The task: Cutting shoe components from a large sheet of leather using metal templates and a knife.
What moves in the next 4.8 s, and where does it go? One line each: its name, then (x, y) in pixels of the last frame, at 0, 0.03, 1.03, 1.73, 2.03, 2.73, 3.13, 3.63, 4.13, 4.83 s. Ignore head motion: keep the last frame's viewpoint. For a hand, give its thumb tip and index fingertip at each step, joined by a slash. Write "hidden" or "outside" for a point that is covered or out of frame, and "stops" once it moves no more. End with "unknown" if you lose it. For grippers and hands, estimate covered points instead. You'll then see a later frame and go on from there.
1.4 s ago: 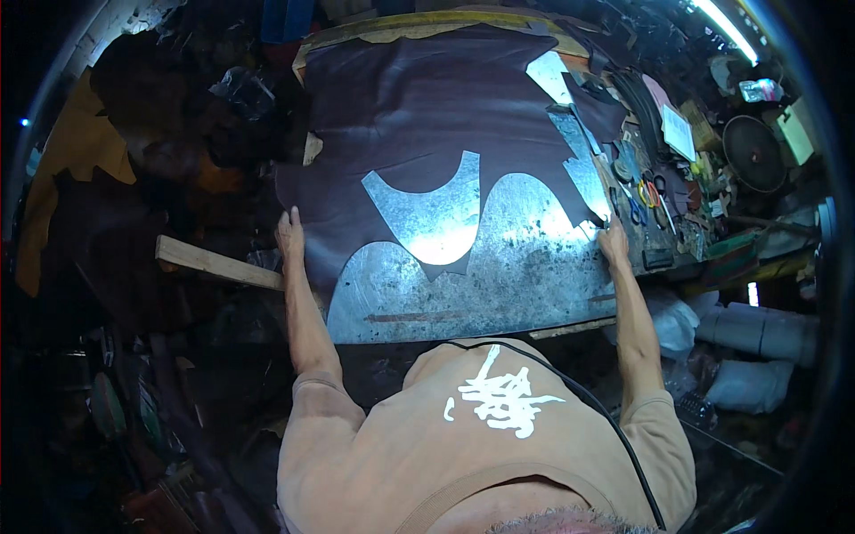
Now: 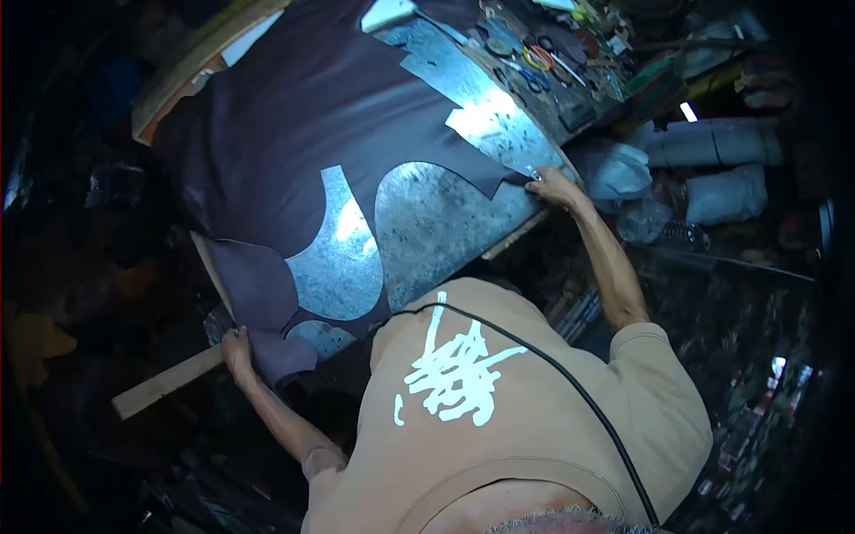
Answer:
large dark purple leather sheet: (314, 113) (312, 116) (351, 115) (318, 161) stops
U-shaped metal template: (341, 267) (341, 267) (370, 254) (397, 254) (416, 219) (390, 108) (394, 140) (400, 126) (403, 117) (378, 134)
small cutting knife: (534, 175) (537, 179) (568, 197) (493, 145) (485, 169) (504, 177) (496, 163) (487, 176) (483, 172) (479, 159)
left hand: (241, 320)/(237, 326) (244, 329)/(240, 336) (347, 220)/(309, 208) (384, 206)/(375, 207) (455, 205)/(450, 196) (380, 212)/(377, 196) (355, 208)/(355, 196) (375, 245)/(356, 233) stops
right hand: (526, 182)/(530, 179) (529, 190)/(534, 191) (558, 195)/(557, 194) (475, 148)/(464, 132) (479, 181)/(470, 178) (479, 168)/(479, 164) (479, 170)/(479, 157) (475, 178)/(474, 158) (476, 175)/(472, 158) (469, 167)/(465, 149)

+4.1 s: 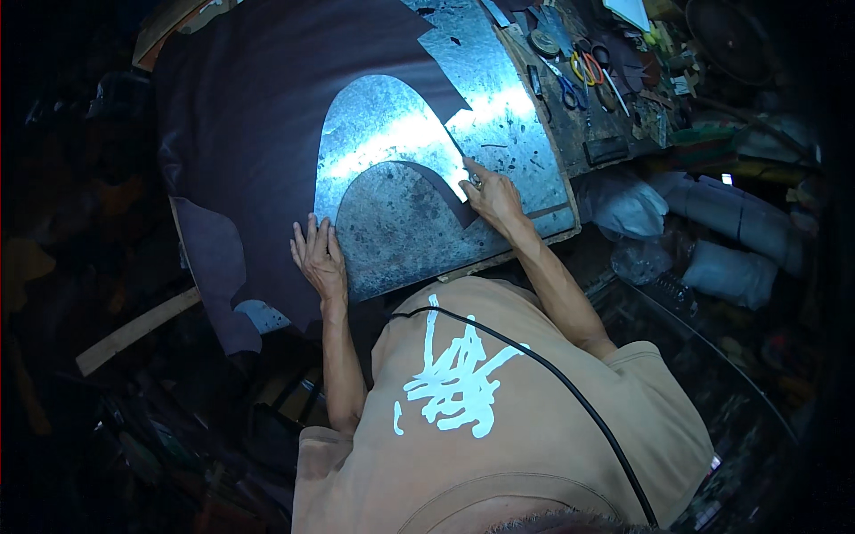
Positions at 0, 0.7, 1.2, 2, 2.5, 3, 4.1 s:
U-shaped metal template: (378, 117) (359, 121) (357, 122) (366, 119) (363, 120) (361, 119) (370, 112)
small cutting knife: (474, 183) (476, 165) (475, 166) (502, 165) (480, 187) stops
right hand: (465, 185)/(469, 163) (461, 172)/(465, 149) (461, 172)/(462, 146) (485, 169)/(484, 144) (464, 195)/(475, 163) (468, 191)/(478, 166) (469, 189)/(480, 165)

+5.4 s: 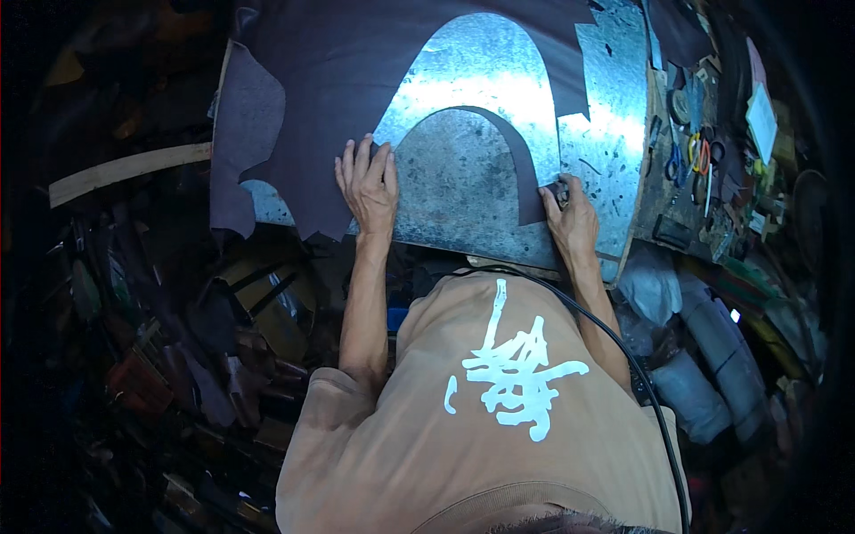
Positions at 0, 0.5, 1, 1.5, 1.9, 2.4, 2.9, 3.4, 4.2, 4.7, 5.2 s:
small cutting knife: (562, 195) (560, 262) (572, 193) (457, 106) (449, 107) (444, 107) (459, 100) (502, 112) (527, 139) (544, 186) (549, 216)
left hand: (391, 156)/(387, 144) (389, 153)/(386, 142) (394, 112)/(392, 97) (438, 93)/(440, 77) (439, 96)/(442, 77) (437, 95)/(444, 75) (440, 99)/(449, 82) (436, 99)/(450, 92) (508, 141)/(508, 113) stops
right hand: (546, 191)/(565, 178) (569, 222)/(560, 224) (572, 200)/(573, 175) (469, 110)/(454, 100) (458, 111)/(444, 102) (454, 107)/(441, 99) (474, 99)/(466, 90) (509, 114)/(506, 104) (533, 140)/(532, 132) (546, 188)/(548, 180) (545, 214)/(552, 204)

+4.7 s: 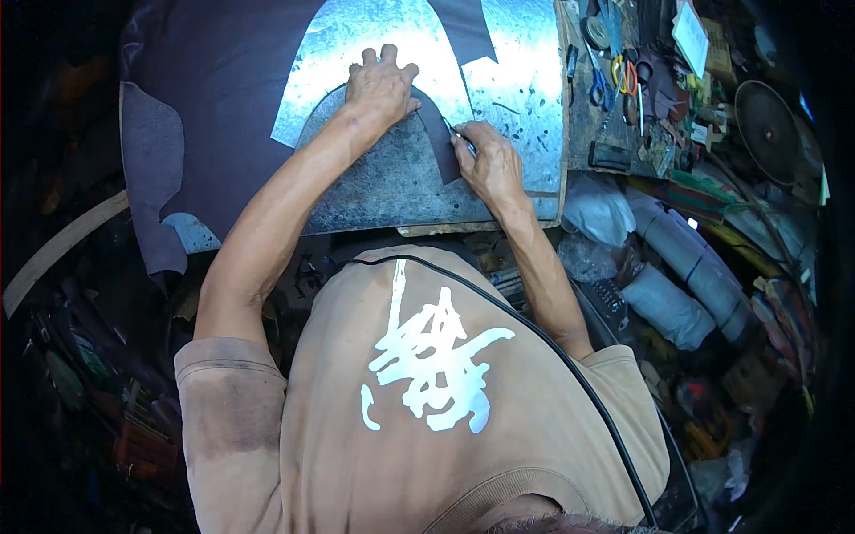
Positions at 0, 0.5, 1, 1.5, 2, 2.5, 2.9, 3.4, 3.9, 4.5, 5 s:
small cutting knife: (460, 139) (472, 168) (470, 144) (475, 129) (484, 113) (495, 104) (493, 180) (561, 221) (704, 135) (670, 43) (285, 113)
thin leather offcut strip: hidden hidden hidden hidden hidden hidden (466, 149) (508, 188) (613, 128) hidden hidden
left hand: (415, 102)/(407, 75) (415, 100)/(406, 73) (445, 125)/(418, 61) (442, 132)/(418, 63) (440, 132)/(417, 63) (452, 118)/(420, 53) (445, 91)/(424, 46) (428, 65)/(427, 45) (425, 81)/(407, 45) (405, 97)/(343, 63) (421, 83)/(333, 70)
right hand: (462, 141)/(462, 132) (467, 167)/(472, 155) (481, 153)/(478, 139) (488, 133)/(476, 129) (500, 119)/(489, 119) (510, 116)/(491, 104) (484, 186)/(504, 169) (542, 224)/(542, 226) (688, 129)/(683, 127) (663, 37)/(663, 38) (288, 104)/(265, 107)

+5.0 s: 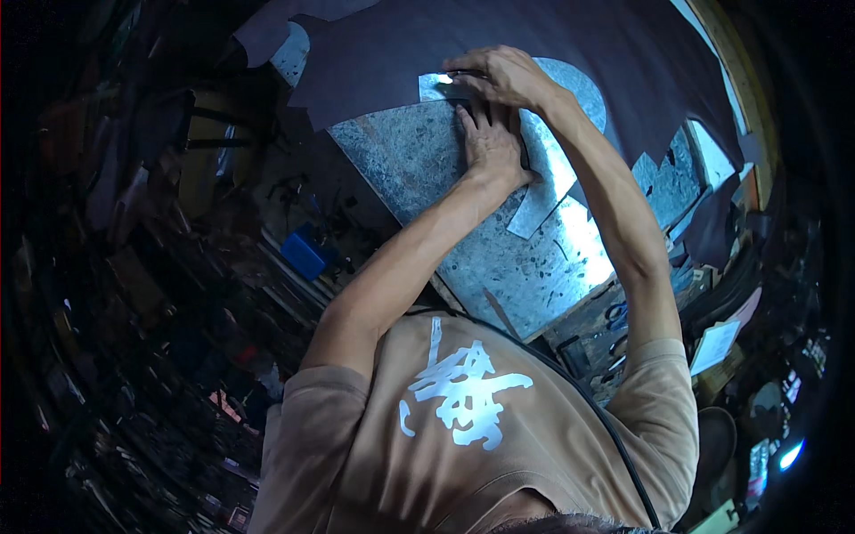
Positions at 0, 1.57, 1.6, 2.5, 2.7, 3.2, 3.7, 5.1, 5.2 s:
small cutting knife: (452, 79) (466, 73) (468, 72) (557, 63) (563, 63) (586, 77) (607, 100) (561, 220) (539, 236)
left hand: (537, 175)/(506, 99) (539, 181)/(514, 118) (540, 180)/(514, 116) (534, 183)/(518, 111) (534, 181)/(518, 111) (535, 182)/(518, 111) (534, 179)/(519, 108) (529, 209)/(567, 166) (530, 209)/(568, 166)
right hand: (462, 78)/(448, 60) (477, 73)/(465, 64) (480, 72)/(468, 63) (567, 64)/(560, 59) (571, 64)/(564, 58) (592, 79)/(586, 71) (614, 106)/(611, 96) (558, 212)/(557, 211) (538, 235)/(539, 232)

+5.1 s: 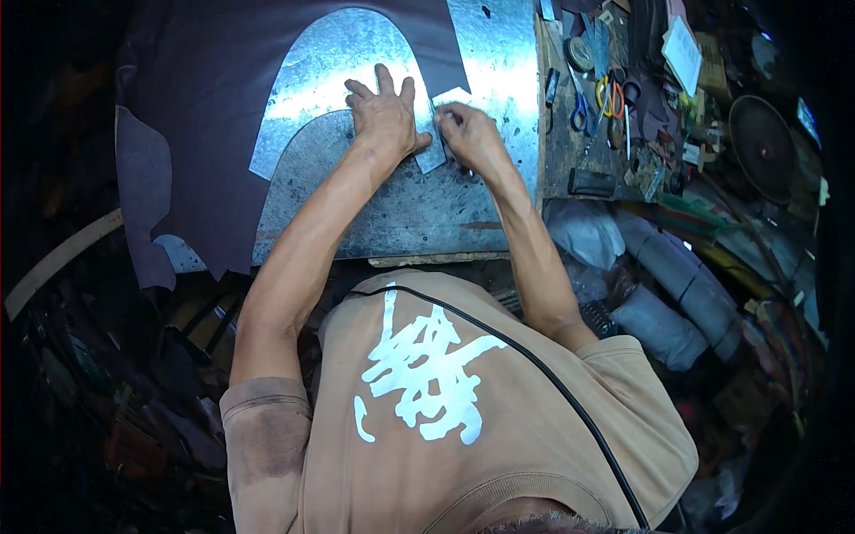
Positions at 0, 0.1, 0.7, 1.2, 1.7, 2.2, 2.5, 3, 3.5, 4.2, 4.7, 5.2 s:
U-shaped metal template: (345, 56) (345, 56) (345, 56) (345, 56) (345, 56) (345, 56) (350, 55) (348, 71) (169, 122) stops
small cutting knife: (450, 116) (449, 147) (404, 199) (274, 168) (273, 169) (371, 169) (448, 153) (462, 144) (431, 129) (512, 180) (579, 117) outside
U-shaped leather piece: hidden hidden hidden hidden hidden hidden hidden hidden (362, 62) (413, 156) (524, 150) outside
left hand: (421, 138)/(406, 78) (422, 137)/(406, 77) (329, 100)/(331, 80) (266, 139)/(277, 118) (270, 140)/(281, 114) (267, 150)/(272, 120) (286, 149)/(272, 122) (254, 123)/(251, 103) (155, 209)/(148, 196) (408, 164)/(423, 129) (399, 98)/(384, 65) (399, 112)/(390, 90)
right hand: (439, 117)/(441, 113) (447, 149)/(447, 143) (402, 214)/(395, 184) (286, 175)/(275, 158) (283, 176)/(275, 160) (366, 180)/(368, 154) (436, 156)/(463, 124) (440, 136)/(443, 135) (427, 144)/(443, 117) (476, 182)/(515, 139) (569, 134)/(559, 102) outside

